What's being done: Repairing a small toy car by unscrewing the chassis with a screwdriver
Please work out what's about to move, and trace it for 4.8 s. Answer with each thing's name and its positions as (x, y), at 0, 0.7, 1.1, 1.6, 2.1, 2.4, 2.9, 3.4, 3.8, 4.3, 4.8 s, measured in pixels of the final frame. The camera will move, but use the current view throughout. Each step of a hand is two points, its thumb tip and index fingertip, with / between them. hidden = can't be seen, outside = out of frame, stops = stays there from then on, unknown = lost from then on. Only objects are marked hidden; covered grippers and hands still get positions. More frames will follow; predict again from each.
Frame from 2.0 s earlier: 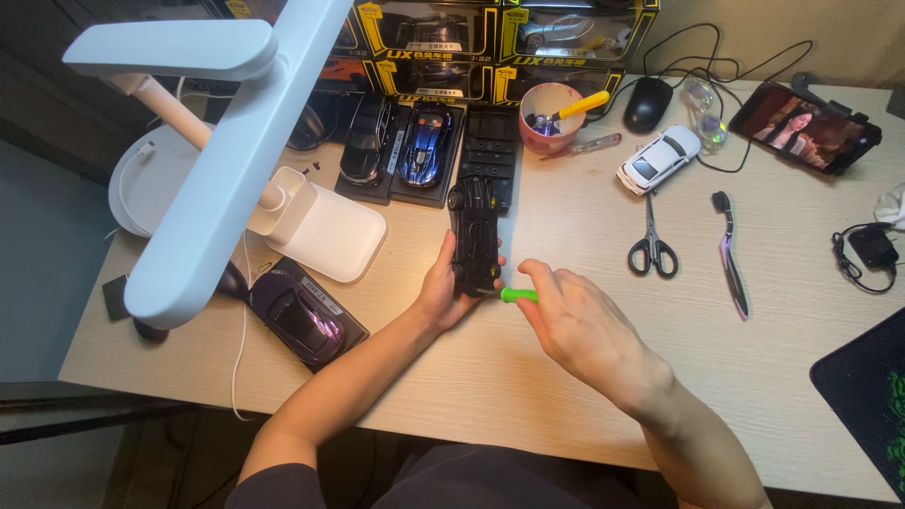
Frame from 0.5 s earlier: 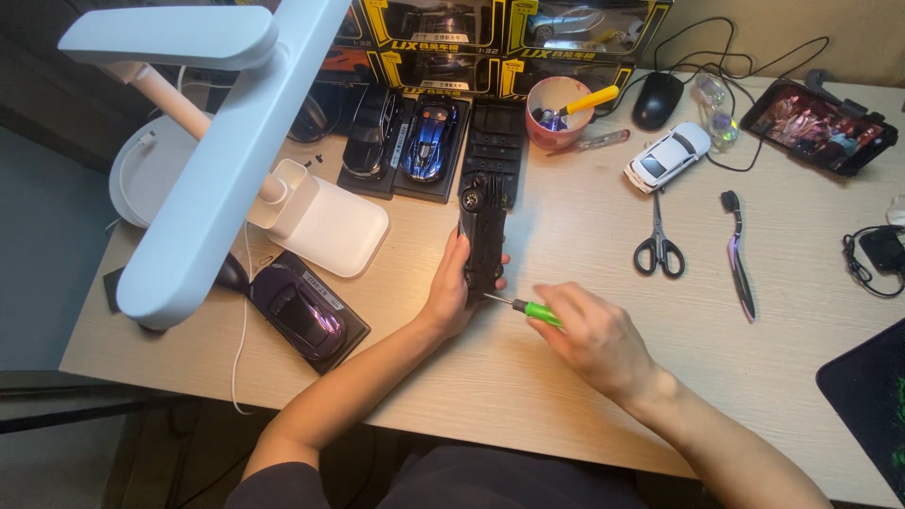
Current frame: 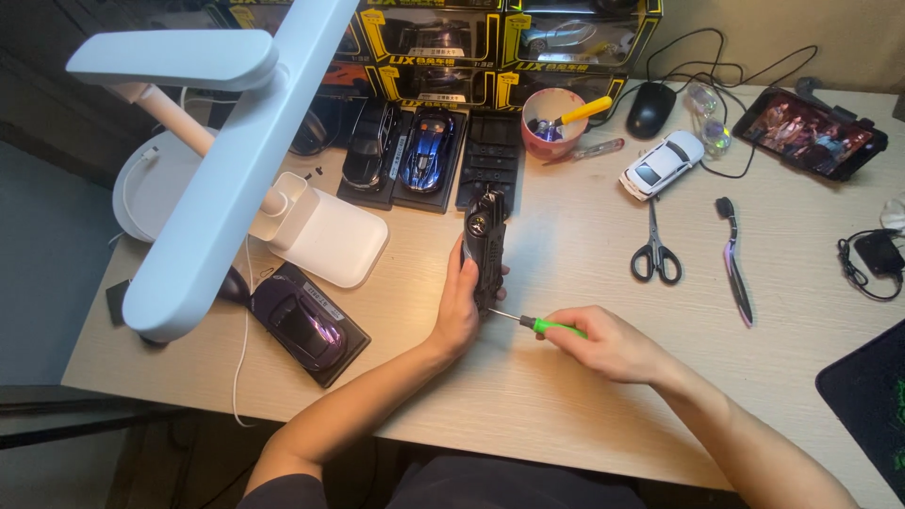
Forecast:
green-handled screwdriver: (544, 327) (562, 333) (553, 329) (544, 335) (544, 333) (546, 337) (535, 334) (539, 327) (548, 323) (557, 317) (556, 322)
left hand: (470, 258)/(471, 229) (473, 256)/(484, 232) (476, 256)/(482, 235) (476, 261)/(470, 234) (478, 258)/(489, 254) (485, 258)/(496, 261) (474, 252)/(490, 256) (479, 240)/(497, 251) (480, 249)/(489, 243) stops
right hand: (549, 331)/(538, 340) (574, 332)/(558, 346) (564, 340)/(566, 334) (561, 344)/(574, 345) (563, 345)/(566, 349) (567, 340)/(566, 344) (546, 350)/(552, 345) (553, 335)/(540, 321) (587, 318)/(578, 314) (599, 315)/(577, 322) (587, 334)/(581, 320)

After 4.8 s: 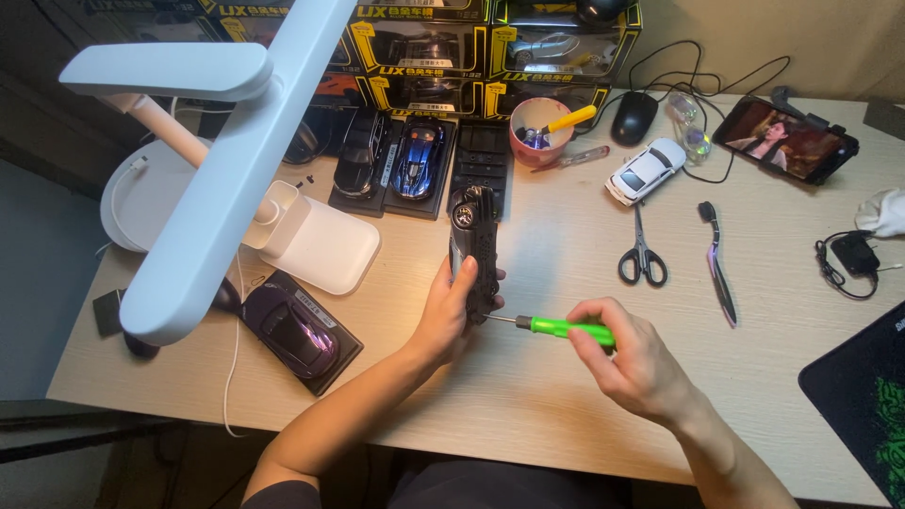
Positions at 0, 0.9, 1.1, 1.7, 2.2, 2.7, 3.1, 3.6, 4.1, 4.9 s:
dark toy car with black chassis: (475, 253) (472, 255) (475, 254) (472, 250) (480, 258) (480, 253) (479, 251) (495, 297) (503, 307) (495, 306)
green-handled screwdriver: (547, 327) (537, 307) (539, 303) (532, 302) (540, 303) (541, 301) (552, 304) (615, 263) (559, 266) (561, 300)
left hand: (471, 259)/(486, 254) (451, 244)/(496, 254) (449, 245)/(501, 260) (465, 255)/(482, 249) (492, 264)/(492, 248) (493, 256)/(503, 244) (460, 245)/(488, 245) (497, 274)/(514, 270) (514, 307)/(500, 252) (507, 306)/(498, 247)
right hand: (577, 338)/(572, 325) (543, 306)/(543, 280) (551, 309)/(553, 288) (483, 326)/(504, 273) (483, 324)/(489, 300) (481, 312)/(485, 292) (507, 299)/(498, 284) (649, 219)/(614, 232) (562, 265)/(566, 259) (559, 306)/(552, 285)

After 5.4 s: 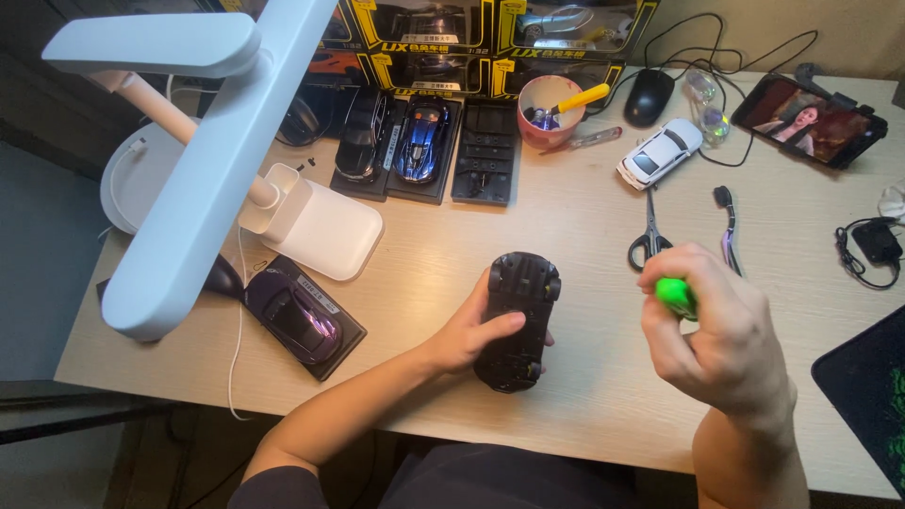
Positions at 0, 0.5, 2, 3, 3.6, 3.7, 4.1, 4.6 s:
dark toy car with black chassis: (516, 322) (531, 347) (528, 339) (519, 319) (516, 322) (518, 324) (511, 313) (511, 311)
green-handled screwdriver: (677, 297) (609, 302) (661, 278) (590, 262) (582, 268) (588, 269) (586, 276) (578, 266)
left hand: (524, 320)/(529, 275) (535, 354)/(539, 291) (531, 342)/(541, 290) (526, 310)/(518, 270) (526, 312)/(515, 259) (527, 313)/(519, 261) (524, 302)/(516, 254) (527, 300)/(522, 260)
right hand: (652, 290)/(645, 285) (572, 307)/(563, 287) (619, 270)/(619, 259) (597, 260)/(610, 254) (586, 258)/(616, 281) (592, 269)/(617, 282) (588, 290)/(597, 263) (587, 277)/(586, 252)

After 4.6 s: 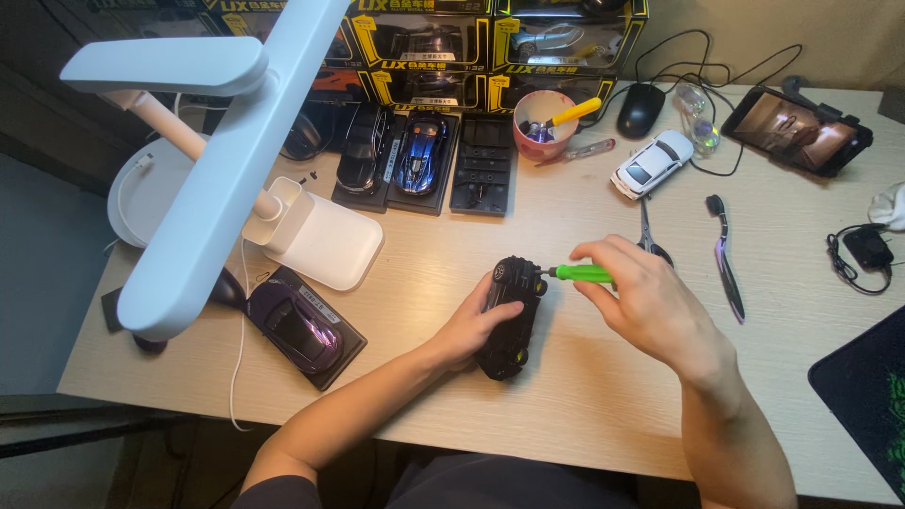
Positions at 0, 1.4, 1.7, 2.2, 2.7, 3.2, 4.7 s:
dark toy car with black chassis: (509, 318) (494, 303) (497, 305) (495, 301) (495, 299) (492, 295) (490, 289)
green-handled screwdriver: (574, 273) (563, 260) (565, 263) (561, 259) (566, 255) stops
left hand: (525, 307)/(520, 268) (511, 301)/(497, 248) (514, 304)/(505, 254) (511, 295)/(498, 245) (513, 295)/(496, 242) (509, 290)/(494, 241) (481, 256)/(491, 232)
right hand: (583, 283)/(581, 259) (579, 255)/(609, 279) (577, 272)/(583, 267) (568, 258)/(584, 264) (573, 239)/(605, 243) (567, 257)/(584, 236) (569, 254)/(589, 207)

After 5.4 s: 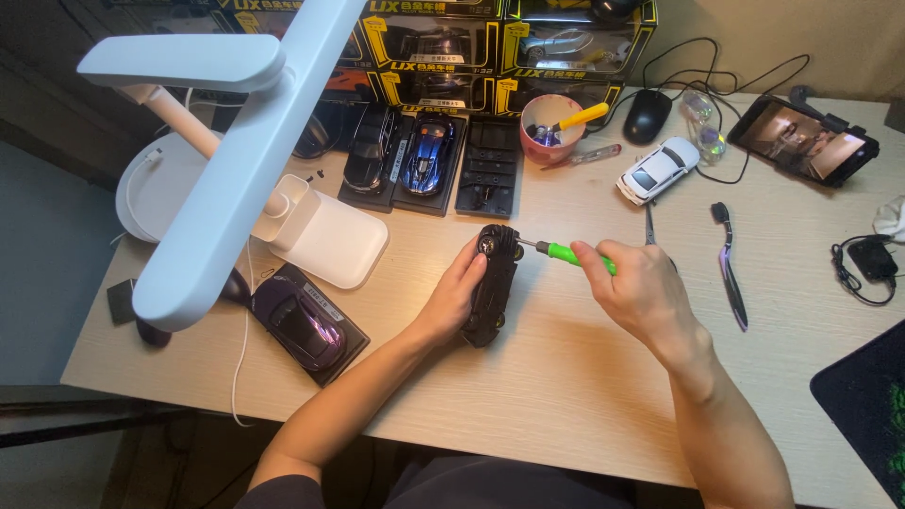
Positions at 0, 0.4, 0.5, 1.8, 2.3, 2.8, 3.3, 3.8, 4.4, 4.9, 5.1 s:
dark toy car with black chassis: (491, 286) (490, 285) (491, 285) (500, 273) (509, 276) (510, 280) (509, 280) (509, 279) (508, 279) (508, 280) (510, 262)
green-handled screwdriver: (564, 253) (562, 253) (564, 255) (540, 238) (535, 245) (536, 246) (545, 243) (541, 243) (543, 244) (541, 244) (569, 228)
left hand: (484, 258)/(490, 231) (485, 257)/(490, 227) (486, 258)/(491, 228) (515, 298)/(507, 250) (523, 304)/(516, 253) (523, 310)/(517, 256) (489, 315)/(486, 252) (497, 310)/(489, 256) (495, 301)/(488, 258) (495, 317)/(492, 258) (498, 291)/(485, 234)
right hand: (577, 250)/(604, 276) (575, 252)/(595, 265) (576, 254)/(586, 270) (518, 295)/(546, 267) (527, 308)/(551, 272) (525, 312)/(547, 270) (525, 309)/(552, 268) (527, 309)/(550, 268) (527, 310)/(551, 267) (528, 311)/(554, 271) (536, 288)/(569, 259)

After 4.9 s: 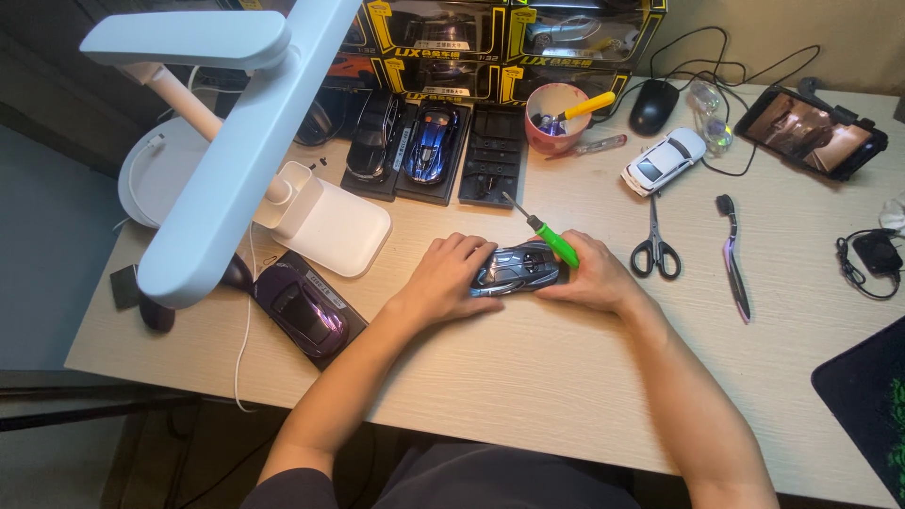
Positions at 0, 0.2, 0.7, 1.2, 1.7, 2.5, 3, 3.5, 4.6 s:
dark toy car with black chassis: (512, 269) (514, 250) (522, 248) (516, 250) (519, 250) (522, 249) (522, 252) (522, 269) (492, 222)
green-handled screwdriver: (546, 233) (574, 217) (577, 210) (569, 219) (571, 218) (574, 216) (573, 219) (579, 217) (591, 230)
tiny black screw: hidden hidden hidden hidden (454, 283) (483, 176) hidden hidden hidden
left hand: (498, 305)/(496, 247) (502, 279)/(489, 222) (485, 241)/(489, 237) (485, 242)/(478, 244) (453, 292)/(445, 272) (480, 188)/(480, 187) (501, 189)/(503, 188) (535, 271)/(523, 235) (502, 237)/(516, 193)
right hand: (532, 300)/(558, 260) (539, 277)/(573, 248) (562, 227)/(573, 259) (550, 245)/(576, 266) (552, 241)/(574, 264) (556, 242)/(576, 264) (556, 242)/(577, 262) (559, 240)/(581, 257) (602, 243)/(600, 234)

